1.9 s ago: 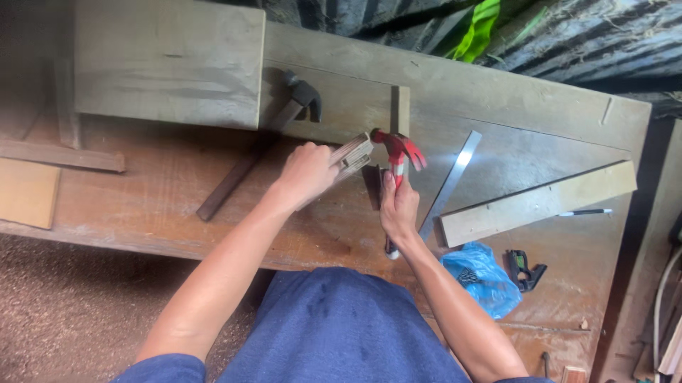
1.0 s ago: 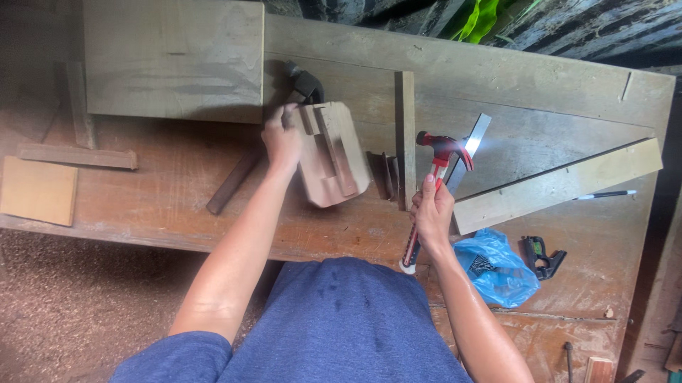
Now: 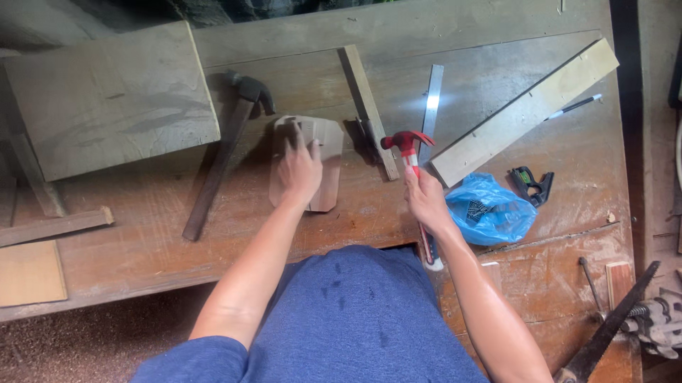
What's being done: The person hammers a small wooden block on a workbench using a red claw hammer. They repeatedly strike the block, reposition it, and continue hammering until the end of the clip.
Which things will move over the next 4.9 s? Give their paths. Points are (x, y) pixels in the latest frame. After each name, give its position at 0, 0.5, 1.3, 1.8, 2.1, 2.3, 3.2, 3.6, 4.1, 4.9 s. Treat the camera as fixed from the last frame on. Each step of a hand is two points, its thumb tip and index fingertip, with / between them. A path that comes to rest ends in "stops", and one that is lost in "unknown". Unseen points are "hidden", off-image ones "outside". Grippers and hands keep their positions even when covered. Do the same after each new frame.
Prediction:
red claw hammer: (415, 179) (360, 152) (358, 146) (363, 147) (368, 154) (377, 152) (371, 146) (378, 144) (408, 151) (396, 165)
octagonal wooden block: (307, 164) (304, 165) (305, 165) (306, 165) (305, 165) (303, 164) (307, 164) (307, 169) (317, 179) (315, 181)
left hand: (321, 138)/(295, 117) (313, 146)/(293, 126) (314, 143)/(301, 132) (314, 145)/(300, 132) (315, 144)/(297, 125) (314, 143)/(294, 123) (316, 145)/(299, 128) (324, 148)/(310, 124) (346, 182)/(341, 162) (343, 186)/(343, 164)
right hand: (408, 167)/(407, 186) (353, 140)/(354, 159) (353, 139)/(359, 150) (353, 137)/(361, 149) (363, 141)/(368, 162) (370, 147)/(370, 167) (361, 134)/(368, 148) (372, 132)/(377, 150) (398, 140)/(403, 163) (382, 158)/(389, 171)

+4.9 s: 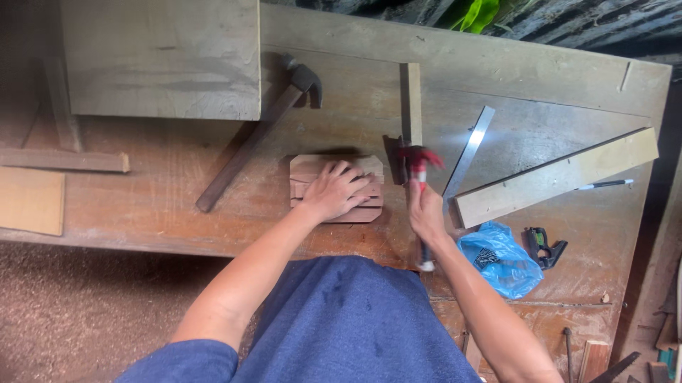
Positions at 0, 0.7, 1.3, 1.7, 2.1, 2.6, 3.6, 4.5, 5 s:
red claw hammer: (420, 190) (413, 182) (418, 179) (421, 185) (432, 186) (418, 182) (398, 179) (408, 174) (402, 168)
left hand: (364, 200)/(368, 178) (363, 200)/(364, 181) (365, 200)/(366, 182) (365, 202)/(368, 180) (349, 190)/(345, 183) (350, 190)/(338, 149) (349, 190)/(336, 153) (349, 194)/(335, 173) (350, 202)/(352, 184)
right hand: (409, 181)/(411, 195) (406, 170)/(407, 186) (402, 170)/(408, 188) (414, 173)/(419, 193) (425, 174)/(429, 196) (406, 172)/(413, 188) (388, 172)/(399, 181) (399, 168)/(407, 178) (391, 158)/(401, 170)

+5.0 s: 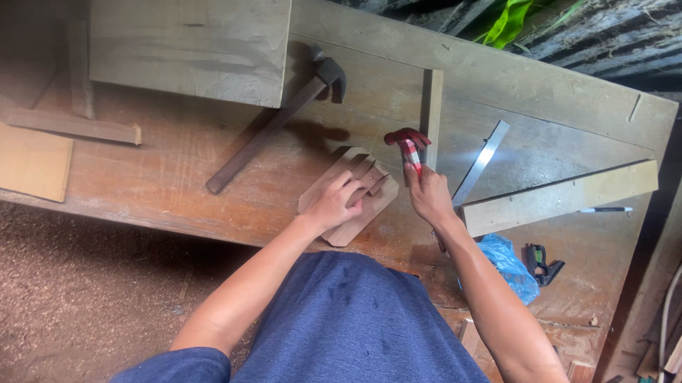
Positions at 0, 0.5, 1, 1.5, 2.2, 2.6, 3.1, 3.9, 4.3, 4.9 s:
red claw hammer: (419, 176) (394, 168) (449, 170) (435, 181) (434, 184) (440, 186) (446, 181) (440, 186) (443, 183) (430, 190)
octagonal wooden block: (347, 197) (349, 200) (374, 189) (357, 180) (353, 190) (354, 185) (351, 186) stops
left hand: (362, 203)/(366, 185) (363, 209)/(360, 181) (372, 182)/(368, 160) (357, 165)/(360, 159) (387, 188)/(367, 134) (373, 232)/(389, 184) (371, 231)/(387, 186) (382, 213)/(386, 184) (381, 203)/(384, 177) (378, 205)/(382, 177)
right hand: (409, 164)/(416, 178) (382, 160)/(396, 170) (443, 156)/(442, 182) (429, 167)/(430, 190) (427, 170)/(426, 190) (433, 170)/(433, 196) (439, 165)/(437, 191) (426, 170)/(424, 193) (438, 172)/(432, 198) (422, 173)/(421, 196)

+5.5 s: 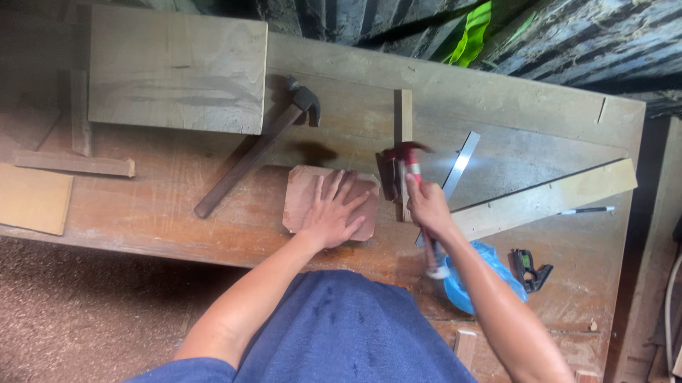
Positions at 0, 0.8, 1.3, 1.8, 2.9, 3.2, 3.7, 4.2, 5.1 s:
red claw hammer: (418, 189) (423, 208) (430, 207) (422, 228) (424, 229) (424, 220) (410, 208) (390, 199) (395, 193)
octagonal wooden block: (331, 203) (334, 206) (345, 194) (337, 190) (336, 188) (332, 198) (314, 203) (312, 202) (307, 201)
left hand: (366, 219)/(369, 191) (368, 224)/(347, 182) (364, 214)/(349, 181) (379, 215)/(365, 164) (372, 226)/(366, 162) (348, 245)/(362, 195) (351, 207)/(328, 153) stops
right hand: (411, 175)/(412, 201) (413, 195)/(416, 216) (421, 190)/(420, 211) (412, 219)/(417, 230) (413, 226)/(415, 217) (415, 212)/(419, 222) (402, 196)/(406, 213) (385, 181)/(386, 204) (391, 179)/(390, 202)

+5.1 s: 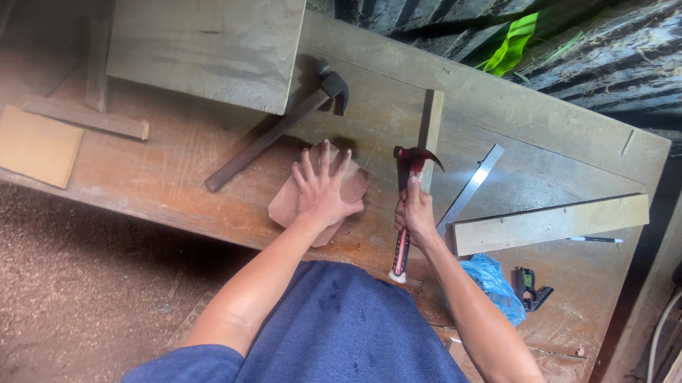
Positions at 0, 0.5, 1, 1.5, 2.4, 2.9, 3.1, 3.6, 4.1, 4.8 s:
red claw hammer: (410, 197) (412, 199) (415, 191) (405, 199) (394, 206) (405, 213) (416, 211) (429, 203) (408, 197) (412, 192)
left hand: (361, 210)/(348, 150) (354, 189)/(347, 152) (350, 170)/(340, 139) (349, 173)/(340, 140) (346, 169)/(342, 140) (343, 167)/(335, 135) (343, 171)/(320, 140) (361, 192)/(338, 164) (361, 195)/(340, 167) (360, 200)/(342, 172)
right hand: (407, 182)/(403, 204) (412, 182)/(406, 203) (416, 177)/(407, 197) (401, 193)/(398, 214) (386, 200)/(392, 213) (393, 202)/(397, 222) (412, 197)/(412, 220) (423, 188)/(420, 212) (398, 180)/(403, 202) (400, 183)/(405, 205)

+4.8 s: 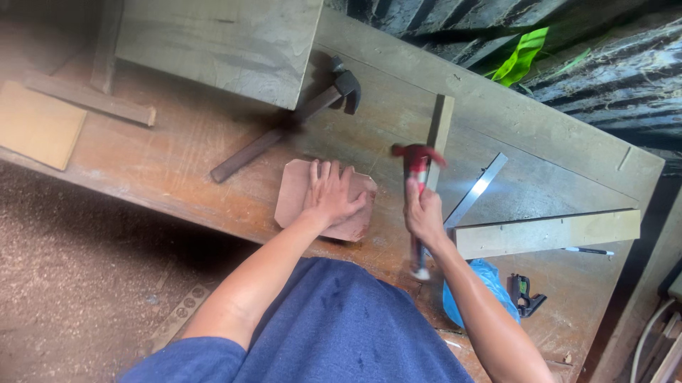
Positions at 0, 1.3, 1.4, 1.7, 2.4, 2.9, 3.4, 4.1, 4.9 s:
red claw hammer: (417, 194) (409, 217) (412, 211) (411, 208) (444, 210) (410, 185) (412, 192) (395, 199) (396, 201)
octagonal wooden block: (325, 200) (324, 203) (323, 202) (322, 205) (333, 202) (336, 206) (336, 208) (332, 211) (330, 212)
left hand: (363, 199)/(346, 170) (363, 198)/(347, 168) (364, 198)/(347, 168) (363, 198)/(346, 169) (365, 188)/(338, 147) (372, 205)/(346, 156) (371, 206)/(350, 158) (369, 196)/(340, 164) (369, 202)/(342, 166)
right hand: (406, 184)/(409, 206) (402, 207)/(408, 225) (403, 204)/(409, 224) (409, 195)/(409, 218) (435, 193)/(434, 218) (406, 171)/(403, 198) (406, 180)/(405, 203) (389, 189)/(394, 202) (391, 191)/(394, 210)

